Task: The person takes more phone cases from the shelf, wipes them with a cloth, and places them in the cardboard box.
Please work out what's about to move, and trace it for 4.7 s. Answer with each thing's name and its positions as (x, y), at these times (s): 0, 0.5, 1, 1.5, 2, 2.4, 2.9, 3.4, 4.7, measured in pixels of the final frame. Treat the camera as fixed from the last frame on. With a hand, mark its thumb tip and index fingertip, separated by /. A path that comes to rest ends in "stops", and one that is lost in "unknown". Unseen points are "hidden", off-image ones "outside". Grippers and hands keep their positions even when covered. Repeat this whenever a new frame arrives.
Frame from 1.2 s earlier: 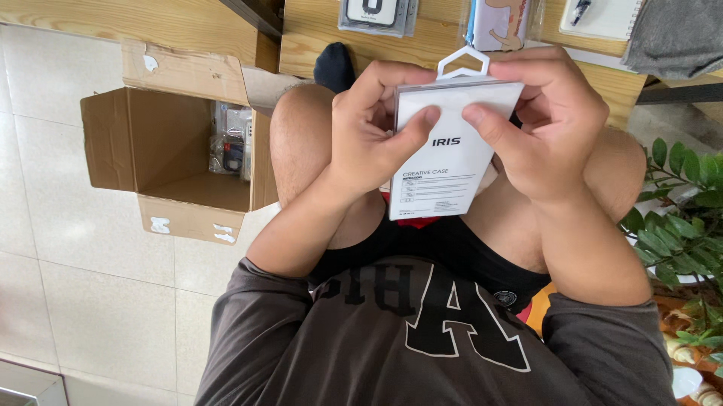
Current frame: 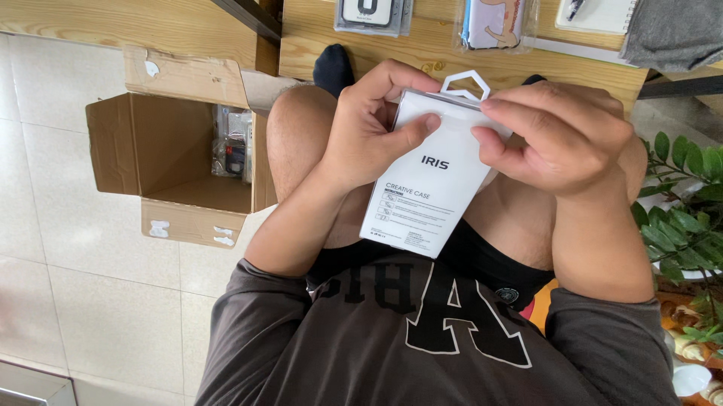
white IRIS phone case package: (429, 173) (440, 154) (454, 145) (445, 145) (451, 146) (445, 171) (439, 182) (437, 177) (444, 173)
left hand: (439, 121)/(434, 95) (436, 121)/(427, 96) (466, 137)/(417, 56) (459, 135)/(413, 50) (449, 136)/(418, 45) (404, 165)/(457, 156) (410, 222)/(471, 101) (407, 177)/(467, 107) (416, 190)/(462, 112)
right hand: (479, 130)/(489, 110) (453, 129)/(479, 86) (480, 98)/(503, 79) (473, 101)/(498, 80) (484, 89)/(506, 74) (496, 120)/(492, 90) (462, 155)/(482, 114) (468, 149)/(486, 114) (481, 141)/(483, 130)

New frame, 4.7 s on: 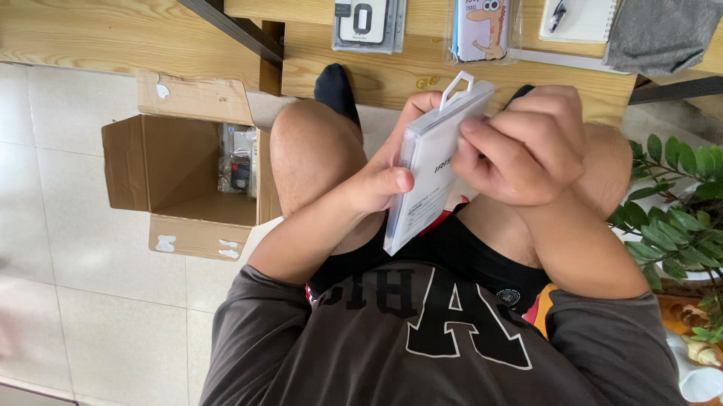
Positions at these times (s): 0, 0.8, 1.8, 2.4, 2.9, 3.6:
white IRIS phone case package: (434, 170) (430, 143) (429, 162) (430, 155) (427, 161) (434, 181)
left hand: (408, 186)/(449, 114) (433, 186)/(438, 102) (415, 207)/(448, 119) (429, 209)/(446, 118) (421, 204)/(449, 116) (420, 207)/(457, 123)
right hand: (466, 139)/(468, 128) (453, 122)/(473, 103) (450, 129)/(472, 127) (449, 126)/(474, 129) (445, 131)/(472, 123) (468, 129)/(472, 117)

